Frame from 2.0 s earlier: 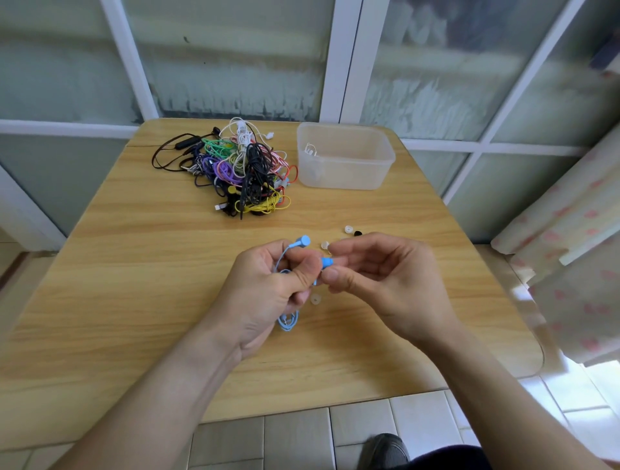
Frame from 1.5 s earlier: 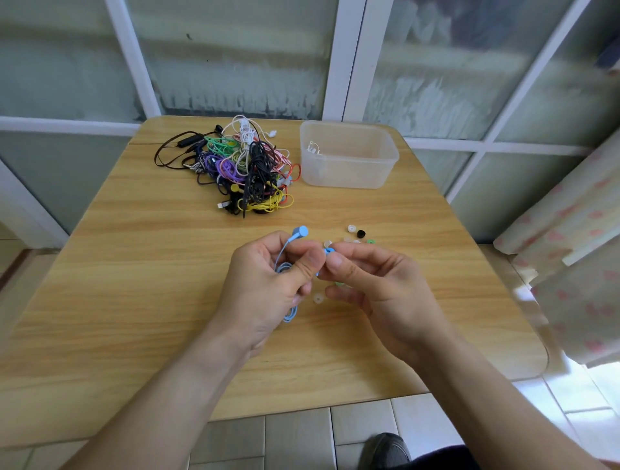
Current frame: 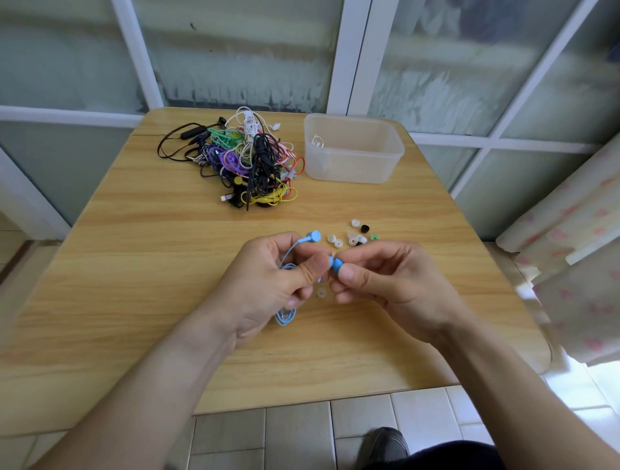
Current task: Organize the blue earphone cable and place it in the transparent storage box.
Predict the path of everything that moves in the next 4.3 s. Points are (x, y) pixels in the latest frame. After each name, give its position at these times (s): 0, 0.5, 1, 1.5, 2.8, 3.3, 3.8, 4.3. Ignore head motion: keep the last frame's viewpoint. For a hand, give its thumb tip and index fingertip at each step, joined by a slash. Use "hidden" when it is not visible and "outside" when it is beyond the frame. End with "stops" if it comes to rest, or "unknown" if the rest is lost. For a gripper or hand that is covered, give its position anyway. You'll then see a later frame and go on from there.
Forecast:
blue earphones: (289, 286) (290, 313) (288, 310) (290, 301) (288, 250) (293, 295) (288, 303) (289, 290)
blue ear tip: (336, 265) (336, 276) (333, 272) (331, 254) (335, 239) (340, 253) (339, 265) (324, 241)
left hand: (331, 261)/(329, 261) (336, 273)/(331, 275) (334, 270)/(331, 271) (330, 251)/(324, 256) (330, 238)/(327, 234) (336, 247)/(335, 252) (339, 262)/(333, 267) (322, 236)/(319, 244)
right hand: (343, 276)/(332, 263) (340, 285)/(336, 279) (341, 285)/(330, 274) (331, 259)/(331, 248) (341, 246)/(336, 242) (347, 265)/(340, 250) (342, 274)/(340, 262) (329, 246)/(323, 236)

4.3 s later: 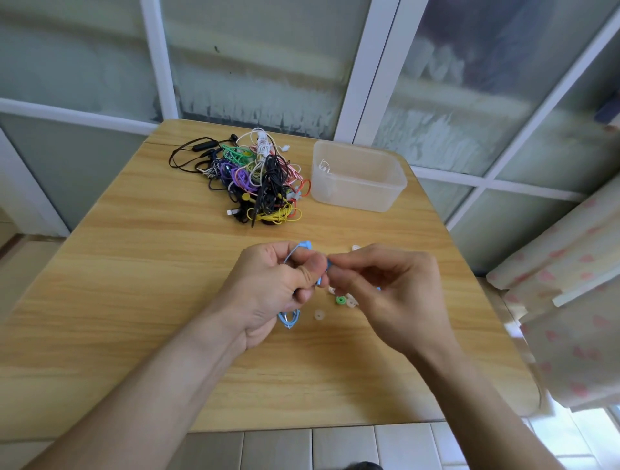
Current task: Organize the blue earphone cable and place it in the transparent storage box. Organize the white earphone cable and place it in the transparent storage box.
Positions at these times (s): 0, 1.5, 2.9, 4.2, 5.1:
blue earphones: (290, 310) (296, 269) (352, 117) (340, 171) (340, 171)
white earphones: (263, 146) (263, 146) (263, 146) (260, 147) (263, 246)
blue ear tip: (328, 265) (340, 256) hidden hidden hidden
left hand: (326, 259)/(322, 267) (334, 254)/(334, 256) (264, 176)/(269, 171) (246, 193)/(247, 182) (268, 204)/(284, 215)
right hand: (332, 270)/(328, 260) (342, 267)/(339, 256) (368, 90)/(364, 97) (260, 155)/(274, 161) (263, 265)/(260, 242)

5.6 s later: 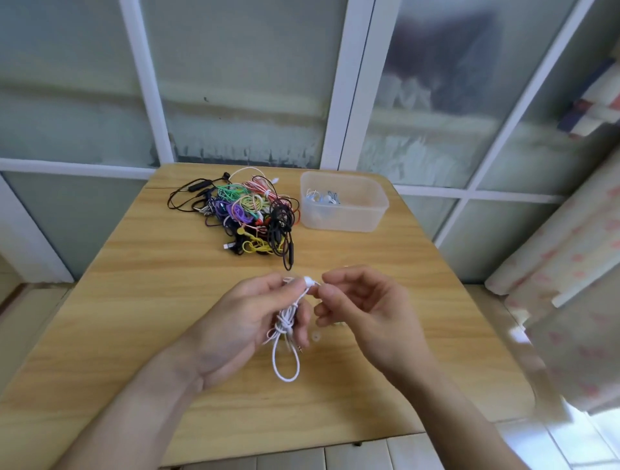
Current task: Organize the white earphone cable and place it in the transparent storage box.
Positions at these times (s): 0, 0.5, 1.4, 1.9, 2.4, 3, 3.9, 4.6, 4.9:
white earphones: (286, 322) (288, 336) (276, 342) (286, 341) (289, 341) (284, 348) (281, 378) (275, 348) (281, 341)
translucent ear tip: (316, 336) (316, 336) (319, 315) (320, 301) (318, 301) (319, 304) (313, 316) (294, 295) (294, 293)
left hand: (308, 287)/(317, 297) (309, 286)/(323, 293) (293, 294)/(311, 295) (308, 295)/(311, 297) (311, 291)/(315, 298) (313, 298)/(316, 304) (317, 318)/(318, 332) (288, 291)/(296, 302) (289, 289)/(300, 296)
right hand: (323, 290)/(324, 284) (322, 318)/(326, 306) (320, 323)/(317, 328) (327, 311)/(326, 298) (321, 310)/(319, 297) (322, 311)/(318, 300) (316, 319)/(319, 313) (340, 279)/(329, 267) (325, 275)/(324, 274)

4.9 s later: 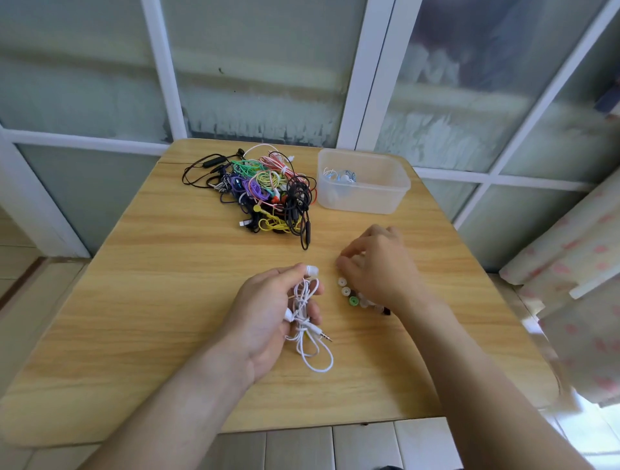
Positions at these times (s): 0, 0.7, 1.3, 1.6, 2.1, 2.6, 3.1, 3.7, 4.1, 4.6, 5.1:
white earphones: (304, 318) (317, 298) (293, 335) (286, 326) (291, 328) (292, 321) (290, 326) (288, 328) (292, 331) (306, 319) (303, 318)
white ear tip: hidden (349, 278) (335, 294) (325, 301) (329, 290) (330, 289) (327, 296) (327, 301) (324, 302) (322, 295) (317, 289)
left hand: (308, 267)/(319, 275) (314, 305)/(320, 257) (324, 316)/(307, 303) (309, 302)/(312, 299) (329, 298)/(319, 278) (317, 299)/(323, 281) (320, 304)/(322, 287) (317, 307)/(322, 291) (315, 307)/(323, 296) (309, 297)/(321, 291) (306, 294)/(319, 284)
right hand: (343, 256)/(342, 255) (342, 293)/(345, 273) (331, 309)/(332, 289) (330, 305)/(325, 298) (334, 297)/(330, 290) (335, 296)/(331, 289) (332, 303)/(323, 297) (332, 305)/(323, 300) (330, 307)/(322, 302) (328, 304)/(320, 291) (322, 296)/(318, 289)

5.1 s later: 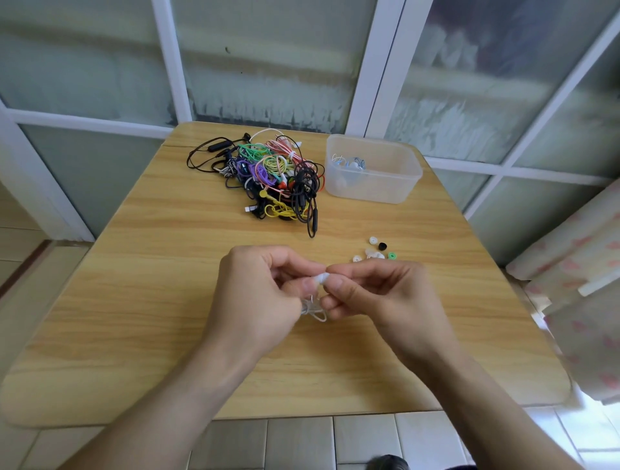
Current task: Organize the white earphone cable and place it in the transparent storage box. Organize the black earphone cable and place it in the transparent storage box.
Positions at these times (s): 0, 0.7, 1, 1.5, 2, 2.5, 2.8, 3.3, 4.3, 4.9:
white earphones: (310, 306) (313, 306) (310, 307) (312, 302) (321, 266) (374, 137) (372, 158) (378, 165) stops
black earphones: (305, 192) (305, 192) (305, 192) (305, 192) (305, 192) (305, 192) (305, 192) (305, 195) (304, 250) (286, 293)
red and white earphones: (284, 148) (284, 148) (284, 148) (284, 148) (284, 148) (284, 148) (284, 148) (284, 148) (284, 148) (305, 236)
left hand: (314, 282)/(327, 272) (321, 284)/(324, 266) (322, 276)/(323, 266) (327, 296)/(315, 268) (317, 263)/(321, 252) (289, 209)/(297, 210) (287, 223)/(299, 221) (277, 218)/(284, 217) (311, 215)/(314, 234) (323, 247)/(280, 286)
right hand: (330, 285)/(326, 277) (336, 285)/(334, 271) (341, 283)/(337, 266) (340, 290)/(341, 270) (312, 277)/(313, 248) (389, 126)/(390, 138) (371, 142)/(384, 154) (300, 193)/(318, 185) (330, 253)/(320, 243) (313, 198)/(318, 190)

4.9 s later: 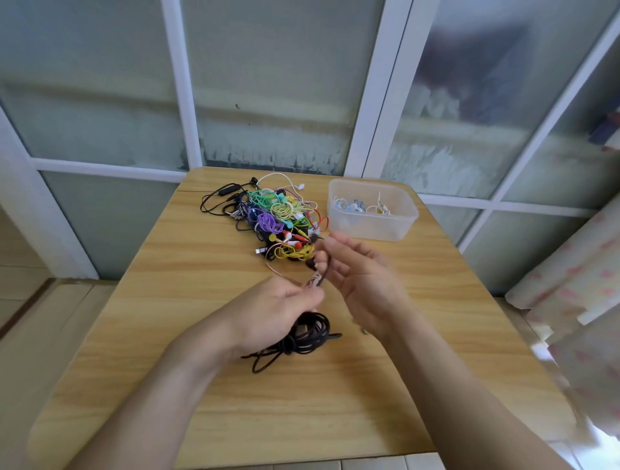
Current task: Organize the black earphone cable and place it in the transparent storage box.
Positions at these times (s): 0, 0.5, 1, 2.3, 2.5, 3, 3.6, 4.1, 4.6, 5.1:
black earphones: (300, 334) (280, 316) (306, 360) (323, 353) (325, 351) (329, 355) (329, 353) (334, 358) (337, 362) (341, 373)
red and white earphones: (315, 278) (312, 284) (326, 269) stops
grey ear tip: hidden hidden hidden hidden hidden hidden (346, 297) (353, 302) (355, 318) (359, 328)
left hand: (334, 291)/(295, 328) (295, 277)/(292, 298) (339, 308)/(340, 318) (336, 308)/(339, 304) (333, 304)/(336, 298) (328, 309)/(340, 302) (329, 298)/(332, 289) (337, 304)/(342, 295) (340, 315)/(345, 307) (342, 323)/(351, 318)
right hand: (322, 244)/(326, 235) (334, 253)/(331, 243) (341, 310)/(339, 307) (378, 279)/(374, 278) (375, 283)/(371, 284) (366, 268)/(368, 261) (347, 306)/(343, 293) (354, 316)/(351, 297) (358, 323)/(353, 312) (366, 332)/(354, 323)

